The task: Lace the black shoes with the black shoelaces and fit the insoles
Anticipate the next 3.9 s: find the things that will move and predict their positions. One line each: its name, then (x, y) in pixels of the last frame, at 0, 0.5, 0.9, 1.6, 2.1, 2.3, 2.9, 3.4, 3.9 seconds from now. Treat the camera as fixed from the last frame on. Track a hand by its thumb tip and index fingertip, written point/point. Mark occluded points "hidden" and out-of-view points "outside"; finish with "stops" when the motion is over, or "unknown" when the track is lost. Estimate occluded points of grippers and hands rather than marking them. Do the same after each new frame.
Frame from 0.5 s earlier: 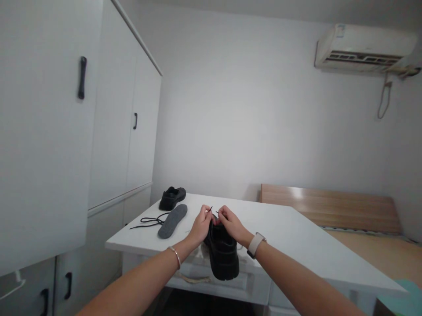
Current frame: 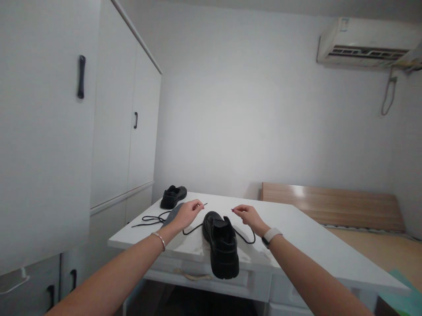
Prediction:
black shoe: (222, 245) (222, 245) (222, 245) (220, 247) (220, 246) (220, 247) (219, 246) (211, 246) (214, 248)
left hand: (205, 206)/(203, 208) (207, 220)/(204, 219) (209, 220)/(206, 218) (211, 220)/(209, 218) (213, 218)/(212, 217) (215, 216)/(211, 217) (217, 221)/(217, 219) (194, 225)/(206, 215) (197, 225)/(210, 215)
right hand: (232, 209)/(232, 209) (226, 219)/(226, 216) stops

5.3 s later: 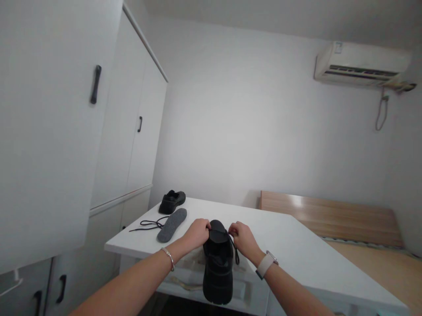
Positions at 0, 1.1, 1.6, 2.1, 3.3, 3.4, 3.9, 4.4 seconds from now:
black shoelace: (223, 233) (226, 235) (219, 233) (218, 233) (215, 221) (215, 221) (212, 225) (217, 204)
right hand: (226, 232)/(228, 231) (222, 230)/(226, 231) (220, 234)/(221, 228) (219, 231)/(221, 227) (214, 211)/(214, 211) (215, 211)/(214, 211) (211, 212)/(211, 213) (217, 194)/(218, 195)

